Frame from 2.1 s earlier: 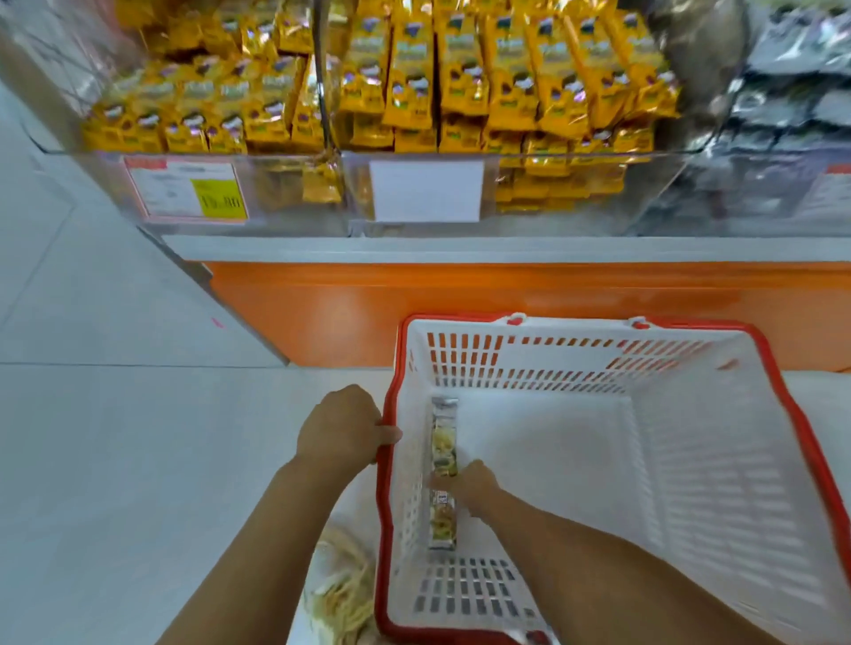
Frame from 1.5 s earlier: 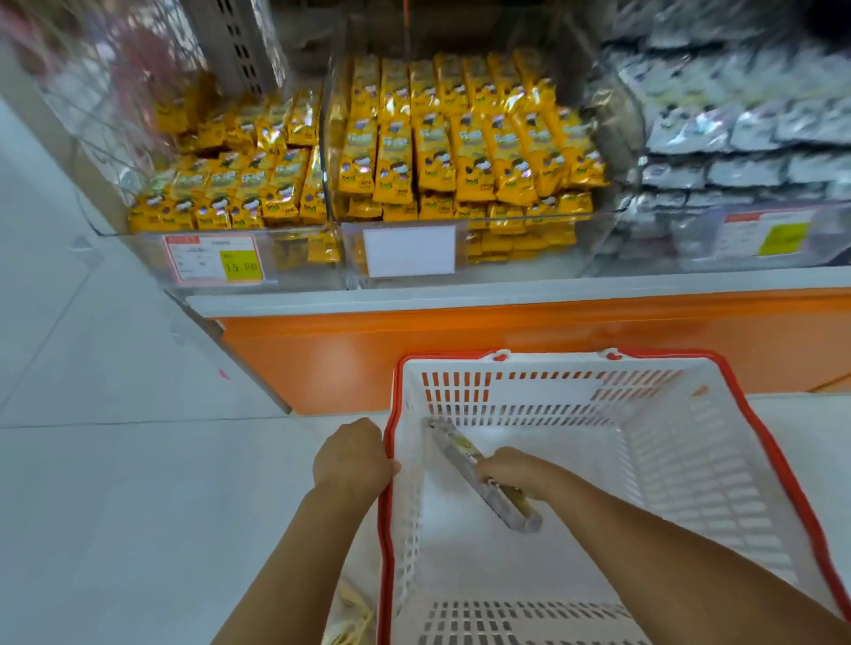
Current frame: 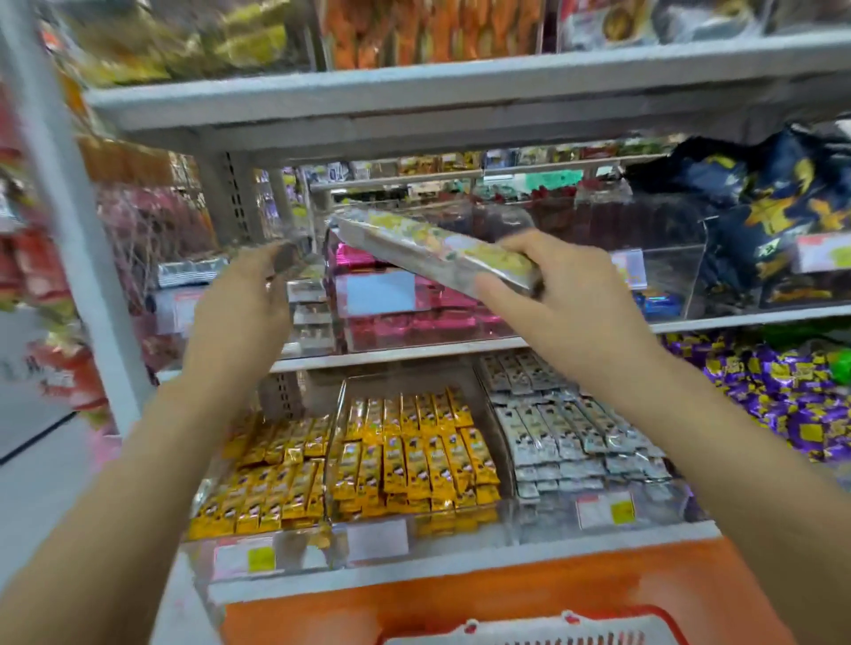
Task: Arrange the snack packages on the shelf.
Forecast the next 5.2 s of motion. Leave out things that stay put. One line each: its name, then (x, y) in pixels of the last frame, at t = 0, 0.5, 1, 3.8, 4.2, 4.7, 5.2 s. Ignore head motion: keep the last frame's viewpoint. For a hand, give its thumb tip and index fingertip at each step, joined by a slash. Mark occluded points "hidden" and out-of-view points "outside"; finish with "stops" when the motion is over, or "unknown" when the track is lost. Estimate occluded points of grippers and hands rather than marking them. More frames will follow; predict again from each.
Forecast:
long silver snack package with yellow-green print: (436, 253) hidden hidden (270, 253) stops
left hand: (279, 279)/(277, 238) (269, 303)/(227, 231) (266, 307)/(239, 243) unknown
right hand: (464, 272)/(477, 259) (283, 198)/(286, 195) (274, 237)/(285, 234) (279, 243)/(302, 256) (296, 260)/(306, 262) (326, 407)/(349, 415) (423, 502)/(408, 446)

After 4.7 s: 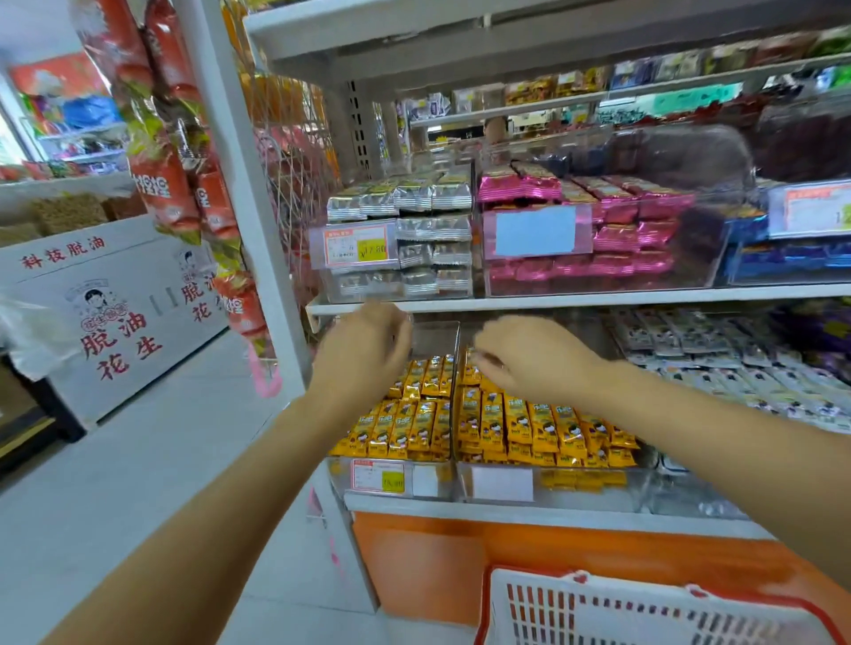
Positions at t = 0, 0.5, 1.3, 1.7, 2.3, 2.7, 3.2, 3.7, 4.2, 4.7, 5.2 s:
left hand: (406, 318)/(400, 325) (510, 448)/(508, 388) (528, 447)/(518, 387) (564, 445)/(549, 483) (555, 462)/(559, 486) (560, 453)/(565, 481) (532, 439)/(510, 469) (535, 432)/(498, 477) (568, 462)/(571, 392) (596, 463)/(582, 384) (582, 468)/(578, 383)
right hand: (469, 353)/(491, 363) (552, 457)/(534, 399) (545, 433)/(528, 393) (558, 453)/(571, 480) (595, 462)/(613, 487) (587, 444)/(592, 460) (615, 400)/(626, 418) (579, 410)/(583, 410) (568, 387)/(596, 418) (592, 403)/(592, 407) (560, 399)/(589, 420)

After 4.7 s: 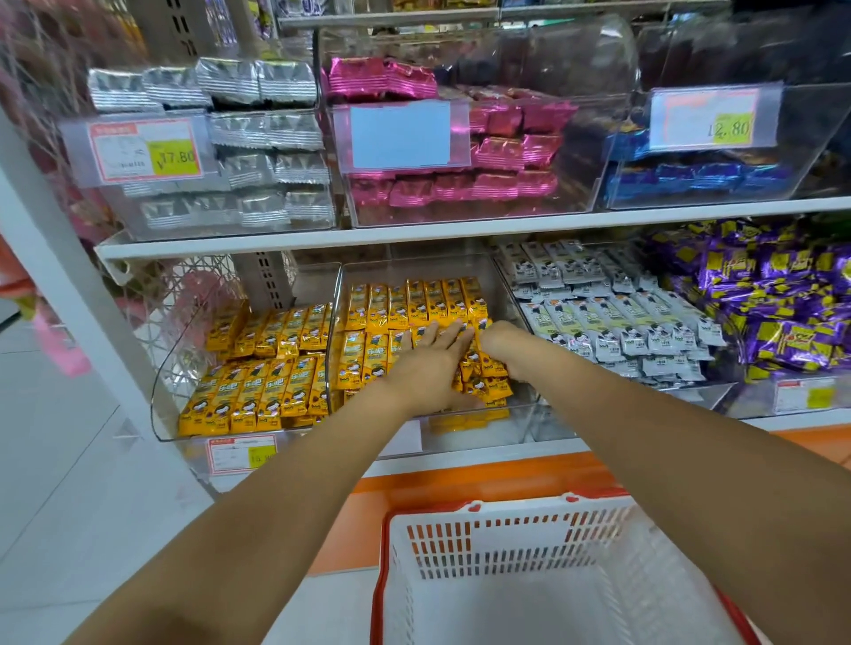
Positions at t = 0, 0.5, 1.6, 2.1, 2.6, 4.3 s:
left hand: (485, 403)/(471, 323) (471, 409)/(467, 322) (453, 410)/(467, 322) (429, 373)/(416, 329) (373, 345)/(373, 330) (234, 431)/(240, 465)
right hand: (480, 342)/(481, 345) (448, 341)/(479, 359) (471, 333)/(497, 343) unknown

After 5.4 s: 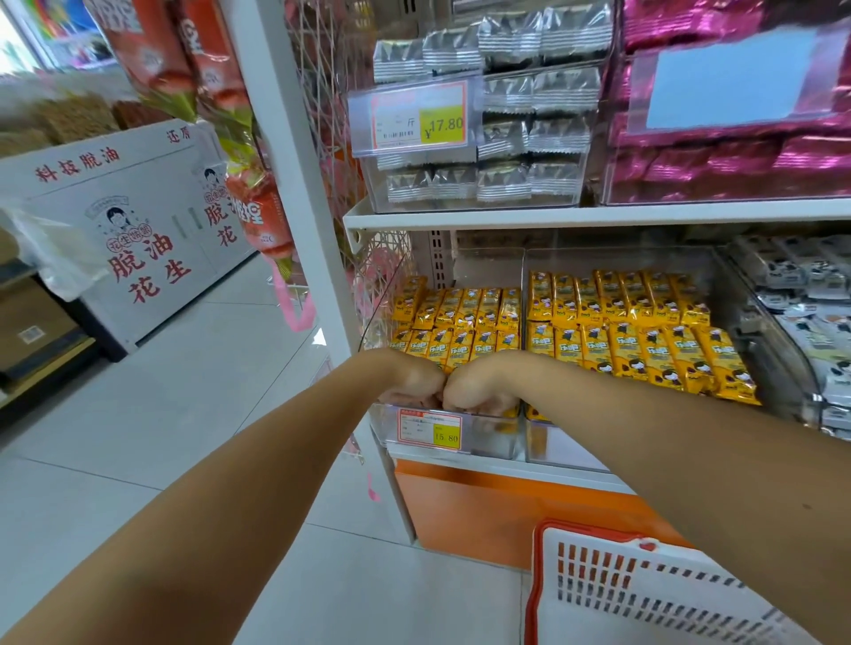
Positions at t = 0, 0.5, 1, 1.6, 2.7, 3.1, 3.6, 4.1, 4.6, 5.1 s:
left hand: (440, 397)/(445, 422) (561, 363)/(528, 386) outside outside outside outside outside outside outside outside
right hand: (453, 416)/(449, 425) (613, 382)/(693, 403) outside outside outside outside outside outside outside outside

